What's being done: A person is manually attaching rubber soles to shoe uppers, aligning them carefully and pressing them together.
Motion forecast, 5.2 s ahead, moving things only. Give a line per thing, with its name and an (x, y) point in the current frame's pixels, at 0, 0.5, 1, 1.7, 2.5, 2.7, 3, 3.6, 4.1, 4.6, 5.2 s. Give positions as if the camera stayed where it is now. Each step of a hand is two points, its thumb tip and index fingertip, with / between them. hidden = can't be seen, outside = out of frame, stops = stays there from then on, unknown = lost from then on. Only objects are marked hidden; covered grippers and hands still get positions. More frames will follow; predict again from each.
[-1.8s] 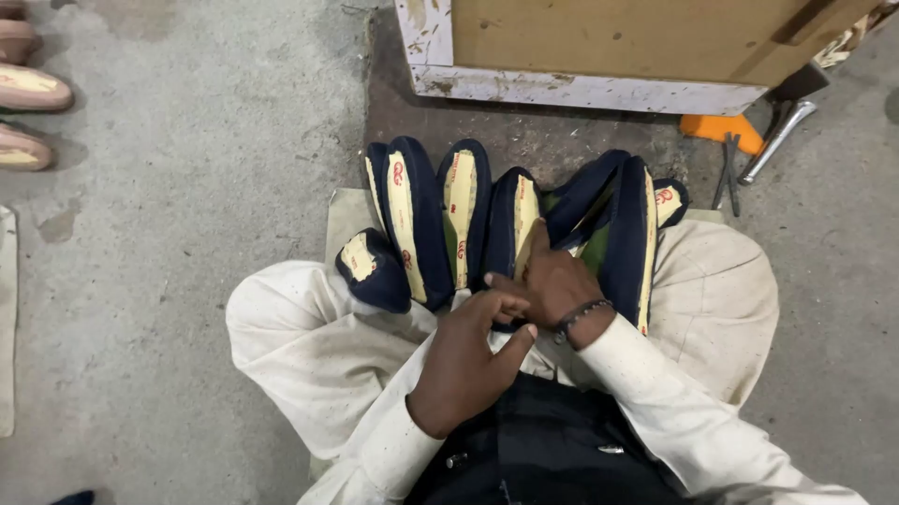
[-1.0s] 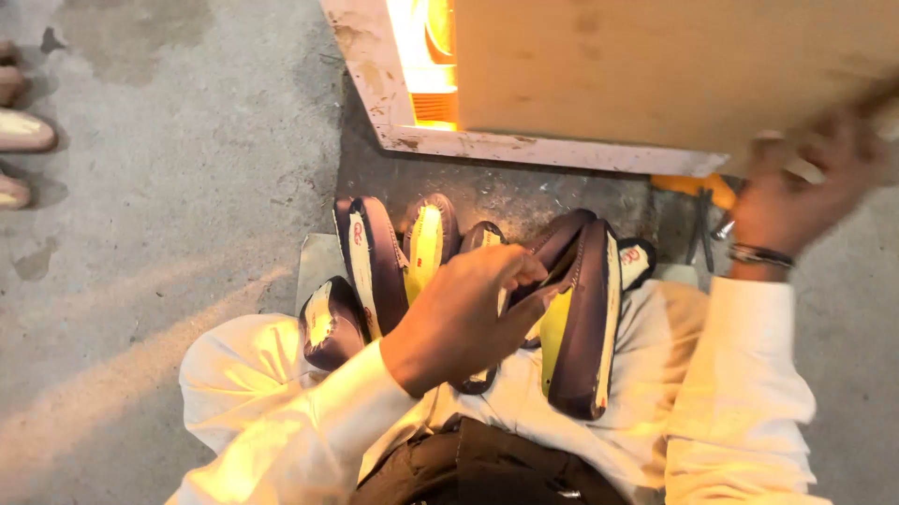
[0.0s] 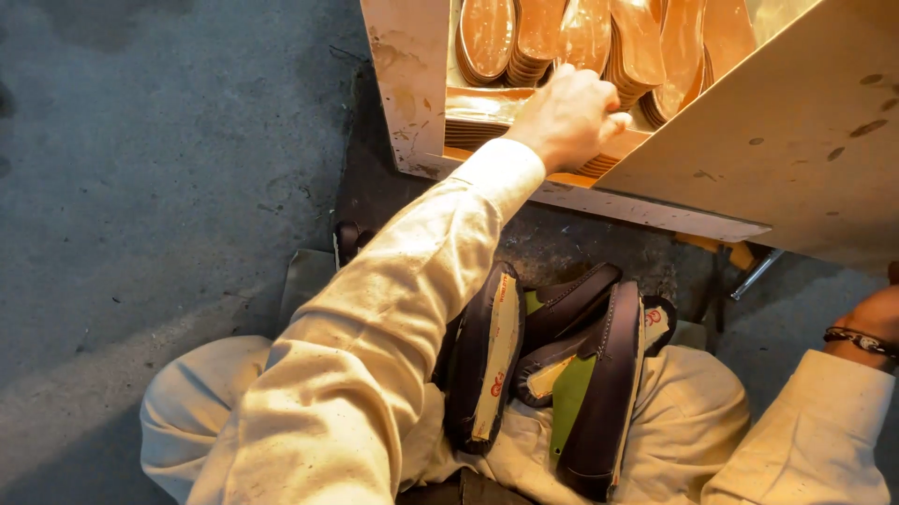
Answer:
brown rubber sole: (678, 59) (689, 46) (495, 217) (490, 453) (386, 488) (325, 503) outside outside outside outside outside
navy shoe upper on green last: (324, 349) (324, 349) (324, 349) (333, 358) outside outside outside outside outside outside outside
left hand: (632, 117)/(600, 126) (662, 144)/(659, 119) (497, 293)/(512, 235) (330, 304)/(306, 300) (172, 502)/(81, 442) outside/(62, 467) outside/(87, 490) outside/(103, 491) outside/(121, 489) outside outside

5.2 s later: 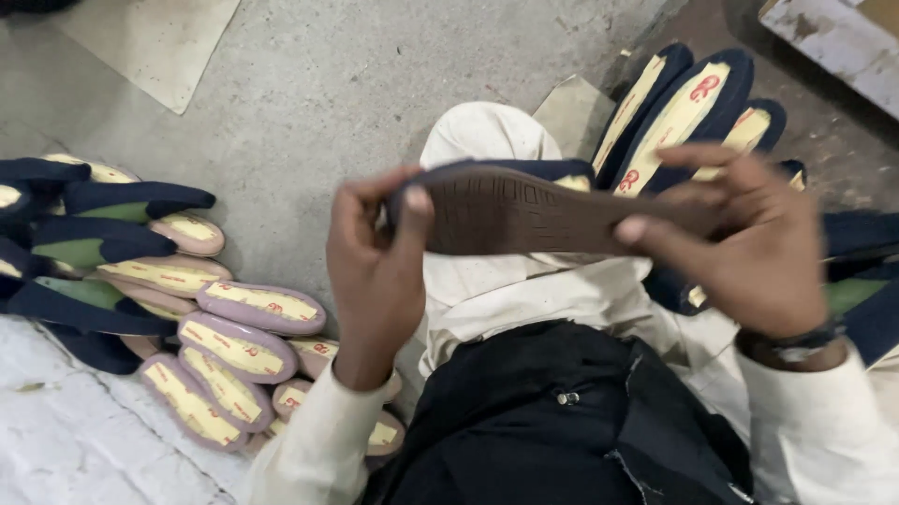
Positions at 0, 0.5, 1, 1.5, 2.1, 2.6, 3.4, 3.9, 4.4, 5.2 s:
brown rubber sole: (555, 217) (586, 261) (547, 252) (540, 249) (563, 253) (573, 267) (550, 273) (548, 280) (545, 281) (548, 242)
navy shoe upper on green last: (503, 180) (544, 239) (528, 237) (523, 241) (546, 226) (573, 235) (557, 237) (575, 273) (571, 278) (568, 232)
left hand: (423, 199)/(411, 184) (533, 351)/(504, 255) (519, 346)/(495, 256) (514, 344)/(492, 256) (560, 323)/(520, 203) (602, 264)/(585, 170) (560, 208)/(579, 155) (567, 195)/(571, 167) (565, 264)/(558, 220) (586, 275)/(554, 222)
right hand: (625, 226)/(651, 158) (631, 211)/(663, 156) (582, 188)/(602, 157) (568, 189)/(582, 148) (594, 210)/(614, 173) (604, 250)/(614, 239) (592, 221)/(602, 162) (596, 176)/(567, 165) (567, 242)/(569, 160) (565, 339)/(615, 257)

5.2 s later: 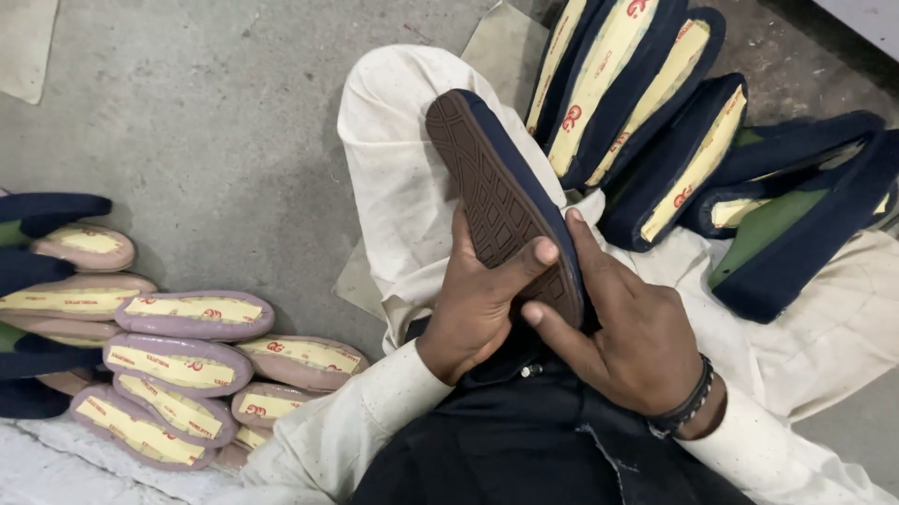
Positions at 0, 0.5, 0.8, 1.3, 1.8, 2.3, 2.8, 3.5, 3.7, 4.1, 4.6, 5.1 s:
brown rubber sole: (501, 210) (500, 207) (498, 216) (491, 219) (508, 225) (531, 229) (539, 238) (569, 264) (604, 248) (638, 233) (629, 193) (640, 172)
navy shoe upper on green last: (523, 196) (520, 198) (519, 203) (513, 208) (527, 201) (552, 212) (555, 203) (586, 258) (618, 229) (648, 222) (650, 203) (654, 182)
left hand: (548, 246)/(506, 185) (560, 232)/(477, 187) (508, 214)/(482, 181) (526, 242)/(469, 189) (474, 203)/(466, 132) (535, 238)/(523, 127) (553, 217)/(552, 151) (575, 194)/(577, 164) (581, 163)/(576, 177) (638, 140)/(617, 165) (604, 105)/(592, 143) (649, 132)/(646, 104)
right hand: (533, 315)/(577, 219) (559, 307)/(572, 235) (538, 269)/(558, 223) (462, 127)/(490, 117) (587, 298)/(586, 234) (559, 271)/(577, 238) (555, 232)/(575, 218) (581, 212)/(595, 191) (688, 140)/(602, 152) (724, 86)/(652, 159) (590, 258)/(668, 152) (583, 300)/(644, 187)

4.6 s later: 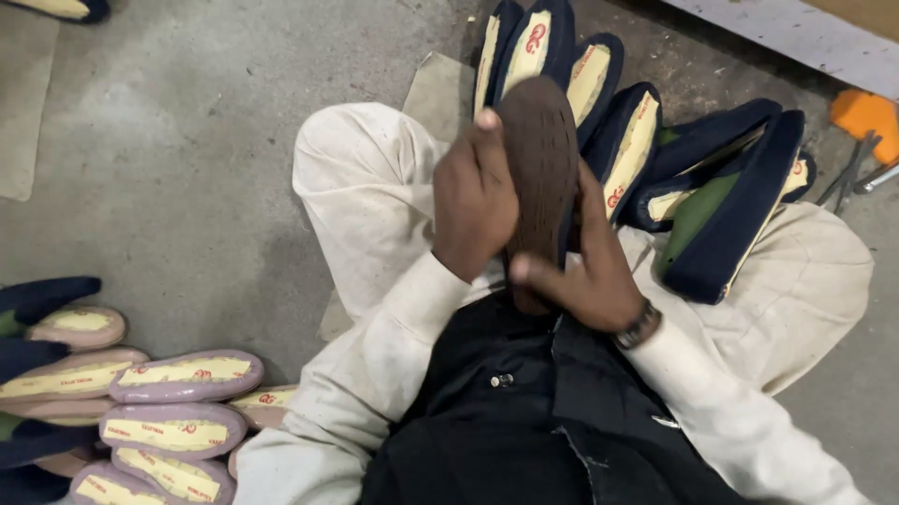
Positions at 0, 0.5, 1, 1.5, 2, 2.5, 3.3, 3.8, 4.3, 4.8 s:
brown rubber sole: (539, 194) (545, 174) (561, 224) (569, 243) (593, 246) (613, 243) (767, 247) (702, 230) (680, 208) (690, 223)
navy shoe upper on green last: (559, 199) (559, 180) (557, 213) (571, 225) (584, 230) (607, 226) (767, 229) (709, 221) (689, 223) (693, 226)
left hand: (492, 121)/(502, 155) (526, 138)/(530, 115) (579, 203)/(575, 153) (591, 166)/(592, 167) (623, 208)/(609, 164) (656, 191)/(642, 158) (812, 192)/(811, 170) (762, 155)/(748, 150) (691, 153)/(688, 147) (702, 213)/(701, 164)
right hand: (519, 256)/(570, 153) (529, 298)/(562, 187) (619, 159)/(589, 121) (606, 154)/(579, 145) (634, 163)/(620, 145) (665, 165)/(643, 142) outside/(831, 169) (810, 157)/(761, 141) (669, 227)/(751, 148) (702, 212)/(736, 180)

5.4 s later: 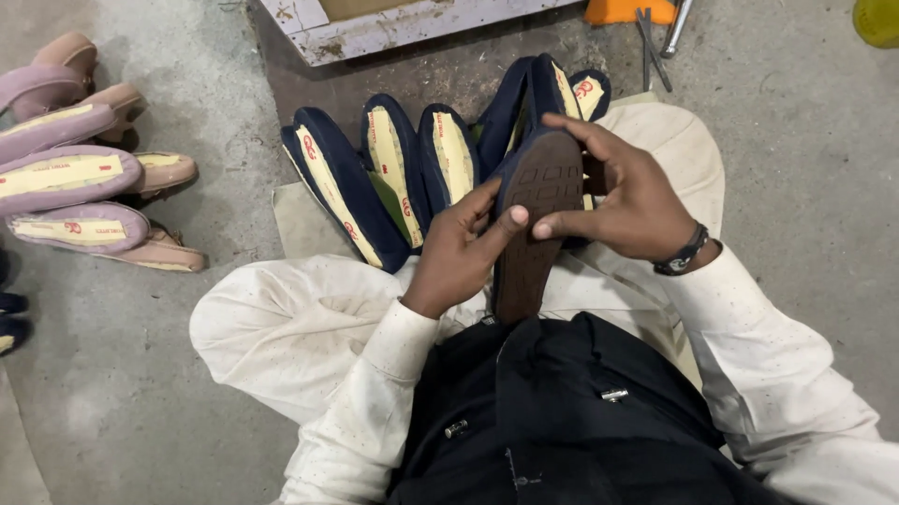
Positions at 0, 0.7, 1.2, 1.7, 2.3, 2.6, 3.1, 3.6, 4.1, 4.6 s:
brown rubber sole: (535, 224) (544, 244) (551, 235) (551, 228) (527, 237) (517, 241) (499, 202) (510, 156) (539, 203) (541, 218)
navy shoe upper on green last: (523, 213) (534, 226) (540, 220) (540, 215) (527, 228) (517, 231) (503, 202) (528, 160) (528, 203) (525, 211)
left hand: (528, 205)/(522, 164) (552, 179)/(552, 162) (552, 182)/(543, 178) (552, 179)/(549, 154) (527, 114)/(522, 159) (499, 134)/(504, 167) (453, 128)/(480, 165) (481, 120)/(489, 131) (505, 217)/(509, 155) (551, 252)/(517, 158)
right hand: (545, 228)/(555, 114) (559, 174)/(543, 148) (778, 366)/(629, 394) (616, 148)/(603, 121) (555, 82)/(561, 157) (550, 112)/(530, 143) (504, 189)/(533, 135) (503, 273)/(523, 155) (512, 253)/(541, 138) (602, 124)/(561, 105)

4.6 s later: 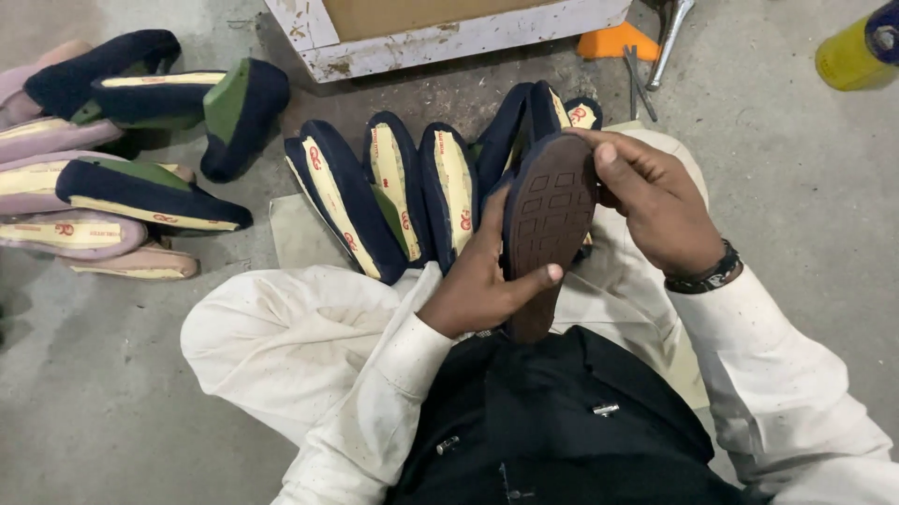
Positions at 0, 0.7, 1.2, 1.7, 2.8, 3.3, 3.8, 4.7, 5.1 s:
brown rubber sole: (546, 231) (546, 256) (550, 244) (551, 264) (527, 244) (539, 177) (548, 166) hidden hidden
navy shoe upper on green last: (531, 224) (539, 233) (542, 230) (543, 245) (564, 216) (576, 197) (593, 184) (533, 205) (561, 249)
left hand: (557, 264)/(523, 174) (548, 200)/(538, 215) (577, 236)/(543, 203) (568, 211)/(553, 189) (513, 142)/(506, 75) (553, 198)/(514, 137) (576, 206)/(541, 152) (520, 202)/(555, 201) (552, 268)/(562, 238)
right hand: (606, 143)/(566, 126) (558, 174)/(542, 165) (571, 168)/(551, 166) (581, 189)/(552, 180) (571, 229)/(546, 200) (581, 188)/(565, 174) (597, 207)/(604, 191) (566, 237)/(581, 184) (586, 184)/(575, 191)

